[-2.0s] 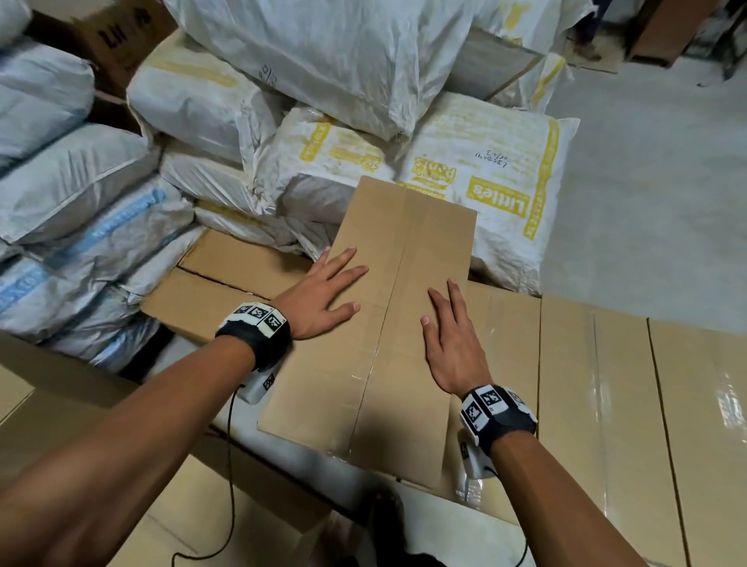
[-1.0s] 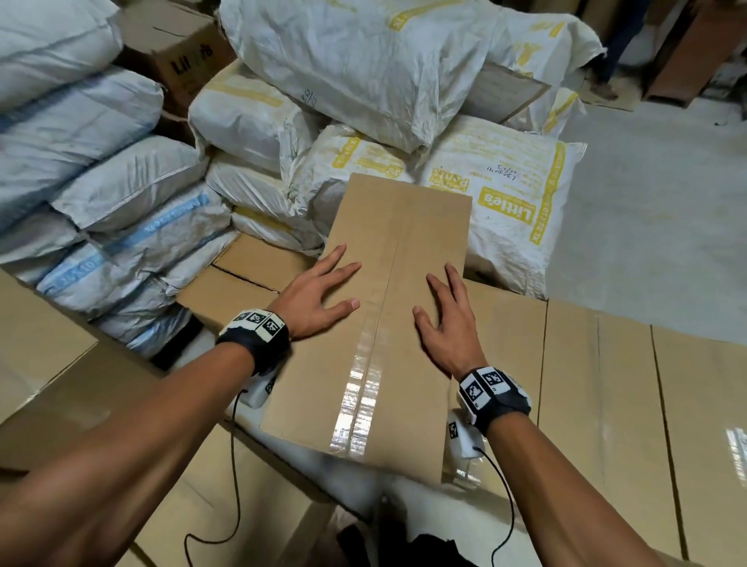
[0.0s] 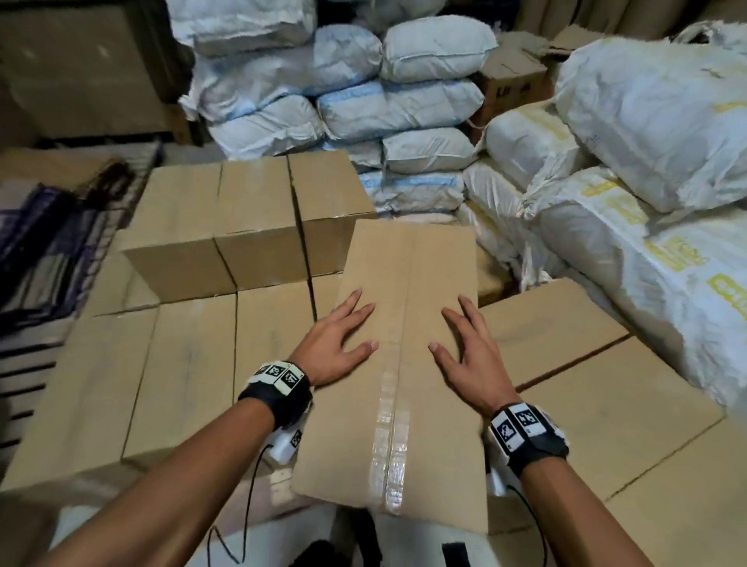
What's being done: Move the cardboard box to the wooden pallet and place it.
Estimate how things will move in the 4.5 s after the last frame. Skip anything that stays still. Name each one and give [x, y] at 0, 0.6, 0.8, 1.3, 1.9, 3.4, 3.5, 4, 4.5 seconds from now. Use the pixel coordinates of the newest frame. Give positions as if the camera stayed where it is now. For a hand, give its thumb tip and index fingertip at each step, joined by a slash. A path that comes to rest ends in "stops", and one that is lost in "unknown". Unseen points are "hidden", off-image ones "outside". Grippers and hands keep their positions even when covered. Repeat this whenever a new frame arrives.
taped brown cardboard box: [400, 357] [195, 484] [78, 514] outside outside [5, 195] [19, 194] [40, 193] [34, 190]
left hand: [375, 342]/[373, 302] [187, 455]/[170, 405] [92, 479]/[76, 428] outside outside [33, 210]/[36, 196] [42, 209]/[45, 197] [66, 222]/[69, 211] [52, 238]/[51, 227]
right hand: [433, 344]/[443, 311] [254, 422]/[256, 376] [164, 442]/[172, 390] outside outside [62, 204]/[78, 177] [71, 202]/[87, 176] [85, 243]/[122, 213] [98, 258]/[129, 221]

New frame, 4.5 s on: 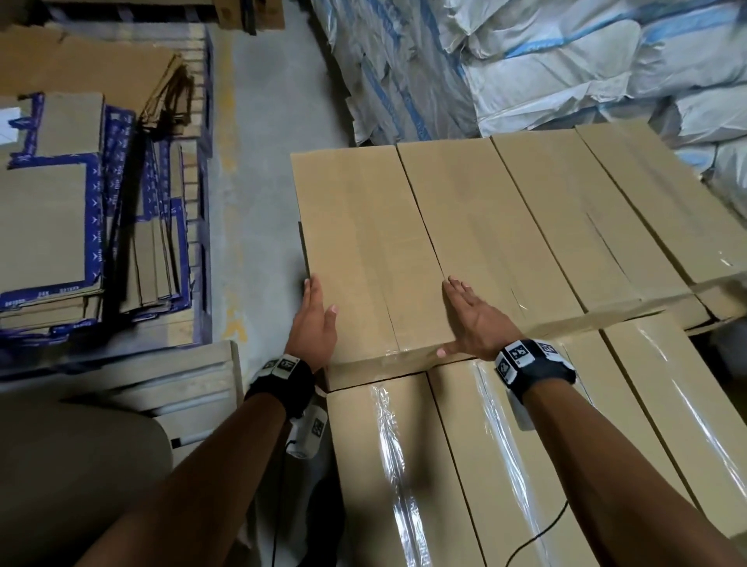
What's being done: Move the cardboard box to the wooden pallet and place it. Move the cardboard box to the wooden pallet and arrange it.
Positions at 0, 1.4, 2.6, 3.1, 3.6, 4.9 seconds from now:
taped brown cardboard box: [368, 255] [393, 303] [393, 303] hidden hidden hidden
left hand: [332, 305]/[312, 278] [378, 503]/[375, 469] outside outside outside outside
right hand: [435, 355]/[449, 279] [493, 533]/[487, 498] outside outside outside outside

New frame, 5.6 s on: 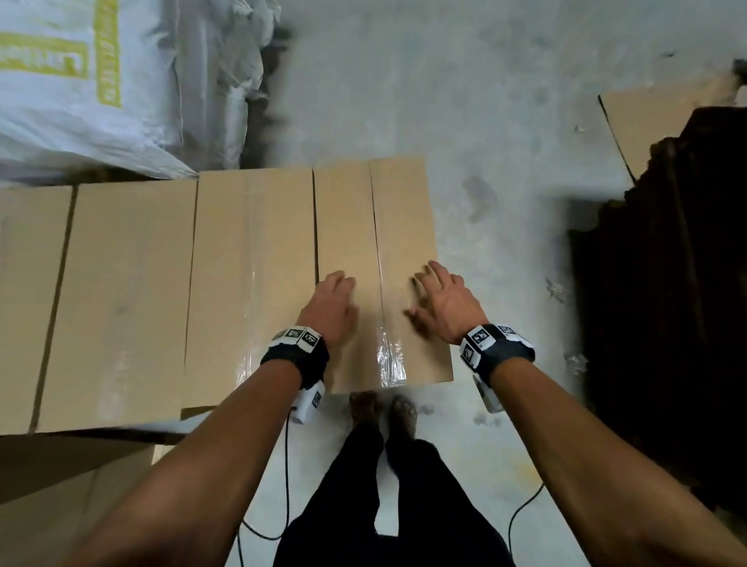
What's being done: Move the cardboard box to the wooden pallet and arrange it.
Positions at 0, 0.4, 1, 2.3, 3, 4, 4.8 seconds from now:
taped brown cardboard box: [379, 271] [379, 270] [393, 270] [443, 300] outside outside outside
left hand: [352, 307]/[352, 282] [356, 298]/[352, 270] [376, 288]/[373, 258] [410, 329]/[397, 282] outside outside outside
right hand: [412, 309]/[422, 276] [397, 283]/[406, 255] [421, 279]/[422, 255] [488, 317]/[496, 264] outside outside outside

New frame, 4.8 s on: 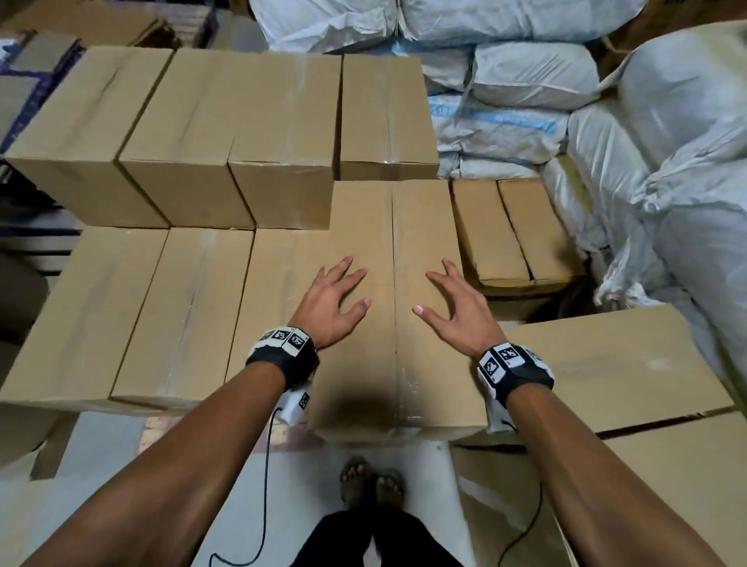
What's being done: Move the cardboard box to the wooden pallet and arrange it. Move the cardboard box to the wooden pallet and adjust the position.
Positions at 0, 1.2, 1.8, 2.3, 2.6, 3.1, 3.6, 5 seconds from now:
taped brown cardboard box: [394, 302] [389, 266] [392, 263] [392, 262] [395, 267] [391, 273] stops
left hand: [366, 298]/[363, 266] [367, 272]/[363, 248] [350, 341]/[347, 311] [349, 354]/[344, 322] [362, 392]/[362, 362] outside outside outside
right hand: [417, 306]/[429, 272] [416, 281]/[427, 255] [434, 349]/[442, 314] [434, 355]/[438, 324] [449, 403]/[447, 375] outside outside outside

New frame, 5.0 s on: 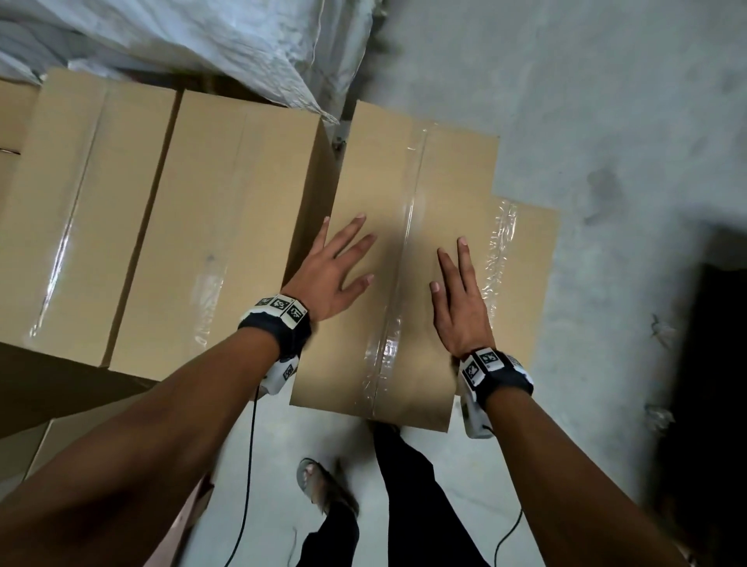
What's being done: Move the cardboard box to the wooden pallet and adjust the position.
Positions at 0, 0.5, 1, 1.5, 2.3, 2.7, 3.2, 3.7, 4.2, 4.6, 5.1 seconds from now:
taped brown cardboard box: [403, 263] [399, 323] [359, 556] outside outside outside outside outside outside outside outside
left hand: [371, 273]/[371, 235] [362, 357]/[351, 299] outside outside outside outside outside outside outside outside outside
right hand: [438, 280]/[444, 250] [451, 357]/[461, 310] outside outside outside outside outside outside outside outside outside

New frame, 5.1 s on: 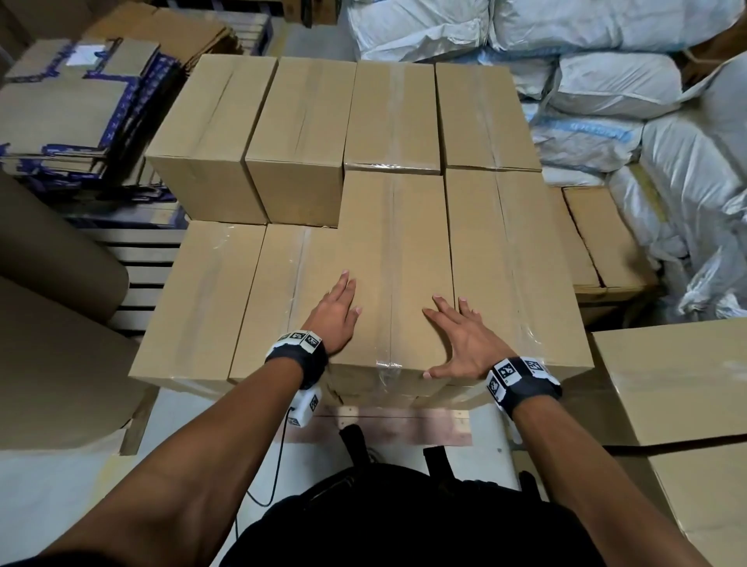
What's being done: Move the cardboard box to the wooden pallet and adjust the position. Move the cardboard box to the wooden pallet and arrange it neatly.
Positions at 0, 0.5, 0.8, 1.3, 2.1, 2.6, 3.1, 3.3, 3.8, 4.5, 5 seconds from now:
taped brown cardboard box: [392, 269] [390, 260] [391, 261] [395, 289] stops
taped brown cardboard box: [704, 505] [704, 505] [704, 505] [704, 505] [704, 505] [704, 505] outside [737, 507] [725, 511] [736, 520] outside
left hand: [357, 307]/[352, 280] [354, 298]/[349, 272] [354, 318]/[348, 289] [360, 431]/[361, 410] outside outside outside outside outside outside outside
right hand: [424, 378]/[427, 308] [422, 362]/[427, 306] [422, 362]/[425, 309] [435, 461]/[439, 438] outside outside outside outside outside outside outside

